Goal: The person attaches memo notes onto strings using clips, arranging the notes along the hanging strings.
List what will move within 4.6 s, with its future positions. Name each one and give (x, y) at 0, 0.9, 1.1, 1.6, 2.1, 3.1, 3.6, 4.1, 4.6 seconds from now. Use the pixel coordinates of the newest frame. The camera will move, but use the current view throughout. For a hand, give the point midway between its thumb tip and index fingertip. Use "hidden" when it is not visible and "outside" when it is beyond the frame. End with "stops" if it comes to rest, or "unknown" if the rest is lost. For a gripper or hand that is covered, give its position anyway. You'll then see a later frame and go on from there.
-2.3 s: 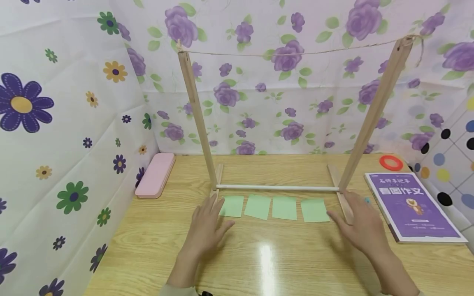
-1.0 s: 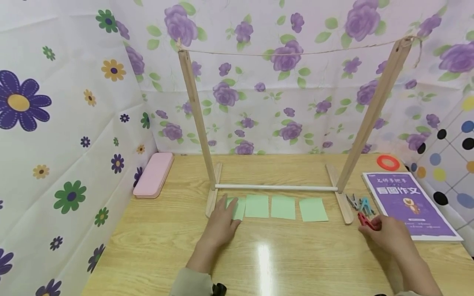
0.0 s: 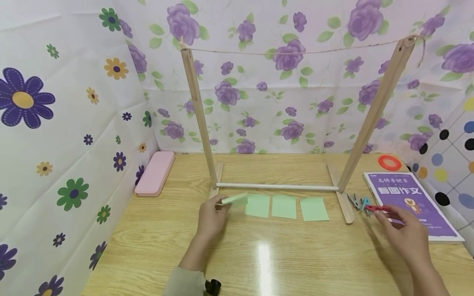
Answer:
green memo note: (235, 199) (225, 166) (224, 157) (221, 135) (216, 111) (212, 90) (209, 85) (209, 80) (208, 75)
red clip: (376, 208) (336, 182) (329, 172) (300, 136) (265, 93) (221, 36) (209, 45) (207, 48) (206, 48)
left hand: (229, 201) (216, 169) (214, 161) (209, 140) (200, 117) (193, 100) (190, 96) (189, 92) (189, 90)
right hand: (371, 208) (336, 179) (328, 169) (301, 132) (267, 86) (218, 22) (205, 32) (202, 35) (201, 36)

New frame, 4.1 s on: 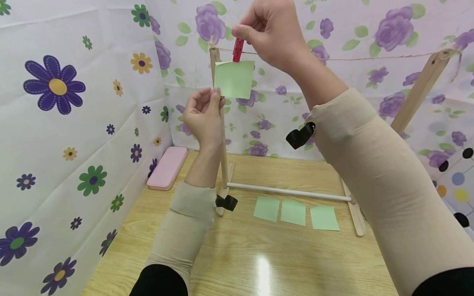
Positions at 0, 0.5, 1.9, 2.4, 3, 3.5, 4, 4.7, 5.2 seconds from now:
green memo note: (234, 80) (234, 75) (233, 76) (233, 75) (232, 75) (232, 81) (231, 84) (226, 86) (226, 86)
red clip: (238, 49) (236, 48) (236, 50) (233, 51) (232, 51) (234, 56) (232, 60) stops
left hand: (214, 91) (213, 88) (214, 89) (213, 88) (214, 90) (215, 91) (219, 99) (226, 125) (245, 169)
right hand: (233, 35) (232, 37) (233, 38) (230, 38) (227, 40) (232, 27) (281, 91) (326, 166) (362, 186)

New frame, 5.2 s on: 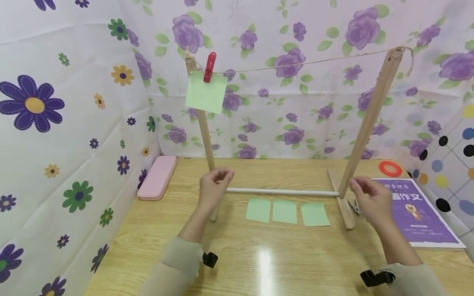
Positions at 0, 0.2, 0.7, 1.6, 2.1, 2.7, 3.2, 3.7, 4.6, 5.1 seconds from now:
green memo note: (258, 210) (258, 210) (260, 210) (256, 219) (249, 210) (247, 184) (256, 166) (256, 152) (255, 126) (252, 115)
gray clip: hidden hidden hidden hidden (380, 208) (377, 196) (361, 176) (336, 150) (299, 102) (281, 66)
left hand: (231, 172) (237, 186) (248, 209) (242, 221) (237, 211) (238, 187) (245, 169) (244, 154) (241, 134) (240, 125)
right hand: (344, 180) (352, 188) (354, 207) (358, 215) (371, 207) (374, 195) (360, 176) (339, 150) (305, 98) (288, 55)

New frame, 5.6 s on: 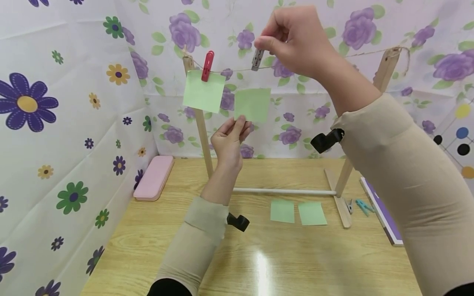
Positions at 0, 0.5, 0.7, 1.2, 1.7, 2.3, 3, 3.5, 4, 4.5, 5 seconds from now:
gray clip: (258, 58) (256, 64) (255, 65) (253, 69) (252, 70) (252, 73) stops
right hand: (257, 46) (252, 53) (251, 55) (249, 60) (248, 61) (248, 66) (247, 69) (246, 58) (276, 65) (312, 140) (334, 186)

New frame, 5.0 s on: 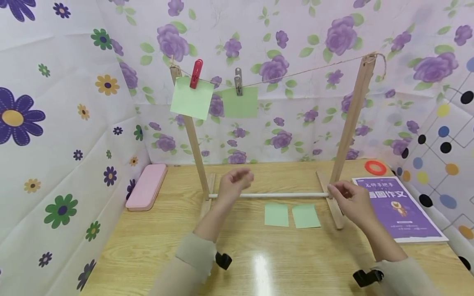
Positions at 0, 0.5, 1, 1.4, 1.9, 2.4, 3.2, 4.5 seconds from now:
green memo note: (276, 215) (276, 215) (276, 221) (276, 226) (266, 225) (258, 213) stops
left hand: (249, 171) (272, 225) (270, 232) (270, 217) (264, 218) (255, 208) stops
right hand: (324, 187) (340, 205) (341, 213) (349, 207) (350, 211) (356, 205) stops

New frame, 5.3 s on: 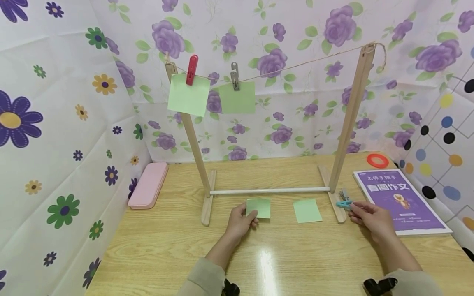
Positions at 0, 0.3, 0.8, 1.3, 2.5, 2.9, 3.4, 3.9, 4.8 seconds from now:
green memo note: (258, 208) (258, 208) (258, 208) (263, 185) (265, 188) (266, 187) (266, 178) (273, 157) (285, 120)
light blue clip: (345, 204) (345, 204) (351, 197) (351, 187) (311, 198) (320, 188) (317, 175) (314, 151) (304, 83)
right hand: (343, 202) (343, 206) (352, 197) (360, 185) (303, 196) (308, 187) (311, 173) (312, 149) (306, 78)

